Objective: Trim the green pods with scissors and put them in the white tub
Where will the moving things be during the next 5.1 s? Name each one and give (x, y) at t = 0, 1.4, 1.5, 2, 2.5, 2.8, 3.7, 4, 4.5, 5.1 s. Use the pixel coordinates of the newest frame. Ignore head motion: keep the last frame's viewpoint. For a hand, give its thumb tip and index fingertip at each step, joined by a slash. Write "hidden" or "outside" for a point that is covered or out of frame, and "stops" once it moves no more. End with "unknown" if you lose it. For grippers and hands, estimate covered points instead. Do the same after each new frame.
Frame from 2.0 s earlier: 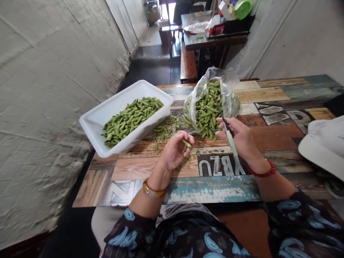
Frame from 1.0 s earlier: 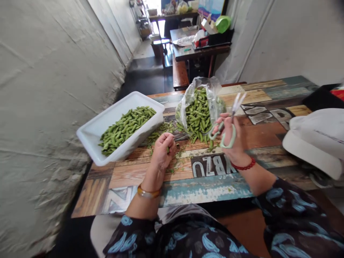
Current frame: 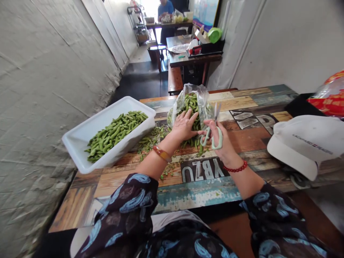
scissors with pale green handles: (214, 128) (214, 128) (214, 128) (213, 127) (181, 170) (187, 155) (198, 142) (200, 139) (198, 142) (184, 150)
handful of green pods: (190, 118) (190, 140) (190, 146) (179, 150) (179, 150) (179, 150) (179, 150) (179, 150) (179, 150) hidden
green pod: hidden hidden hidden (188, 179) (188, 179) (188, 179) (185, 179) (182, 174) (174, 163) (165, 150)
left hand: (197, 132)/(196, 113) (186, 146)/(192, 136) (185, 152)/(192, 141) (169, 145)/(173, 140) (150, 146)/(149, 145) (154, 148)/(153, 149) (185, 182)/(183, 182) (181, 154)/(182, 155) unknown
right hand: (211, 121)/(206, 123) (212, 119)/(207, 123) (212, 120)/(207, 123) (209, 125)/(206, 124) (179, 181)/(176, 176) (178, 158)/(180, 158) (189, 145)/(189, 142) (192, 141)/(192, 138) (188, 146)/(189, 140) (180, 164)/(178, 147)

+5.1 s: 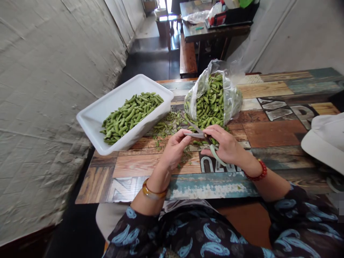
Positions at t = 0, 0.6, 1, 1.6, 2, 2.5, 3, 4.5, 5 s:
left hand: (193, 136)/(193, 136) (198, 140)/(199, 141) (192, 137)/(189, 136) (196, 140)/(193, 136) (194, 137)/(190, 136) (197, 140)/(191, 139) (197, 141)/(192, 141) (193, 136)/(192, 134) (197, 139)/(196, 138)

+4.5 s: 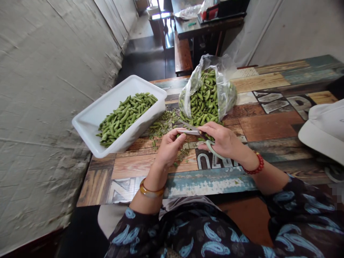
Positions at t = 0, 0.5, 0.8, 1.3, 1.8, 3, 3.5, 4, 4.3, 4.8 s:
scissors with pale green handles: (203, 135) (202, 138) (203, 136) (201, 137) (200, 138) (212, 126) (211, 129) (204, 134) (204, 135) (202, 139)
green pod: hidden hidden hidden hidden hidden (196, 133) (185, 131) (181, 133) (180, 135) (178, 137)
left hand: (187, 134)/(187, 133) (191, 137)/(191, 136) (189, 137)/(185, 137) (188, 137)/(183, 136) (190, 138)/(186, 136) (201, 137)/(201, 139) (194, 132)/(190, 132) (193, 133)/(193, 133) (193, 135)/(192, 136) (193, 136)/(189, 139)
right hand: (200, 146)/(196, 131) (197, 149)/(195, 135) (199, 145)/(197, 133) (196, 150)/(194, 135) (196, 151)/(193, 136) (204, 134)/(204, 123) (204, 139)/(203, 125) (202, 145)/(198, 130) (202, 145)/(198, 131) (201, 146)/(197, 134)

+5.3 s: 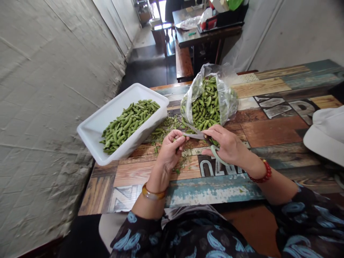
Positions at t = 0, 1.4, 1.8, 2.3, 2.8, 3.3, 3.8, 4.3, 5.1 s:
scissors with pale green handles: (207, 139) (219, 132) (215, 136) (207, 141) (207, 143) (207, 143) (210, 137) (207, 139) (219, 133)
green pod: hidden (201, 137) (184, 138) (184, 141) (182, 143) (183, 142) (187, 133) (188, 136) hidden
left hand: (187, 137)/(182, 136) (203, 137)/(205, 135) (194, 138)/(192, 139) (195, 141)/(196, 141) (197, 142)/(196, 143) (196, 142)/(194, 143) (186, 133)/(182, 134) (193, 137)/(192, 136) (191, 134)/(188, 137)
right hand: (203, 151)/(201, 135) (208, 141)/(209, 127) (206, 145)/(206, 131) (204, 152)/(200, 137) (204, 155)/(199, 138) (204, 151)/(200, 139) (205, 148)/(203, 134) (202, 152)/(200, 135) (208, 139)/(209, 126)

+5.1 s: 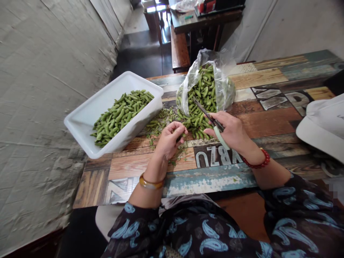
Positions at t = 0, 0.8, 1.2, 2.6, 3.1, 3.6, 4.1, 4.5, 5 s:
scissors with pale green handles: (214, 125) (208, 128) (203, 130) (205, 133) (208, 134) (208, 136) (205, 138) (211, 132) (210, 131)
small handful of green pods: (180, 137) (182, 134) (179, 134) (172, 127) (178, 128) (173, 132) stops
left hand: (185, 126)/(183, 129) (187, 128)/(183, 130) (186, 127)/(185, 129) (182, 126)/(177, 122) (180, 123)/(181, 128) (182, 129)/(182, 133) (181, 129)/(181, 134) (182, 128)/(183, 127) (182, 127)/(181, 127)
right hand: (203, 131)/(204, 118) (201, 137)/(200, 124) (200, 139)/(196, 125) (202, 143)/(199, 132) (202, 143)/(200, 134) (203, 147)/(199, 133) (200, 147)/(198, 139) (201, 138)/(198, 130) (202, 138)/(198, 128)

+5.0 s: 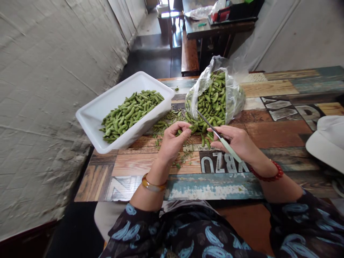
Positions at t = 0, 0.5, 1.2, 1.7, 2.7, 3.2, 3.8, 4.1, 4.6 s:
scissors with pale green handles: (219, 136) (217, 137) (209, 137) (210, 137) (226, 134) (232, 130) (232, 132) (219, 133) (213, 137)
small handful of green pods: (181, 132) (181, 136) (193, 144) (195, 145) (118, 103) hidden hidden hidden hidden
green pod: hidden hidden hidden hidden hidden hidden (197, 126) (195, 127) (196, 134)
left hand: (191, 130)/(190, 129) (188, 127)/(182, 126) (200, 133)/(197, 132) (203, 134)/(198, 134) (129, 100)/(126, 93) (187, 118)/(188, 118) (198, 126)/(196, 124) (199, 131)/(196, 129) (204, 138)/(204, 135)
right hand: (210, 142)/(207, 132) (208, 146)/(207, 130) (204, 149)/(202, 129) (205, 148)/(203, 130) (214, 141)/(214, 125) (218, 133)/(217, 120) (218, 134)/(217, 120) (211, 143)/(210, 125) (208, 153)/(203, 132)

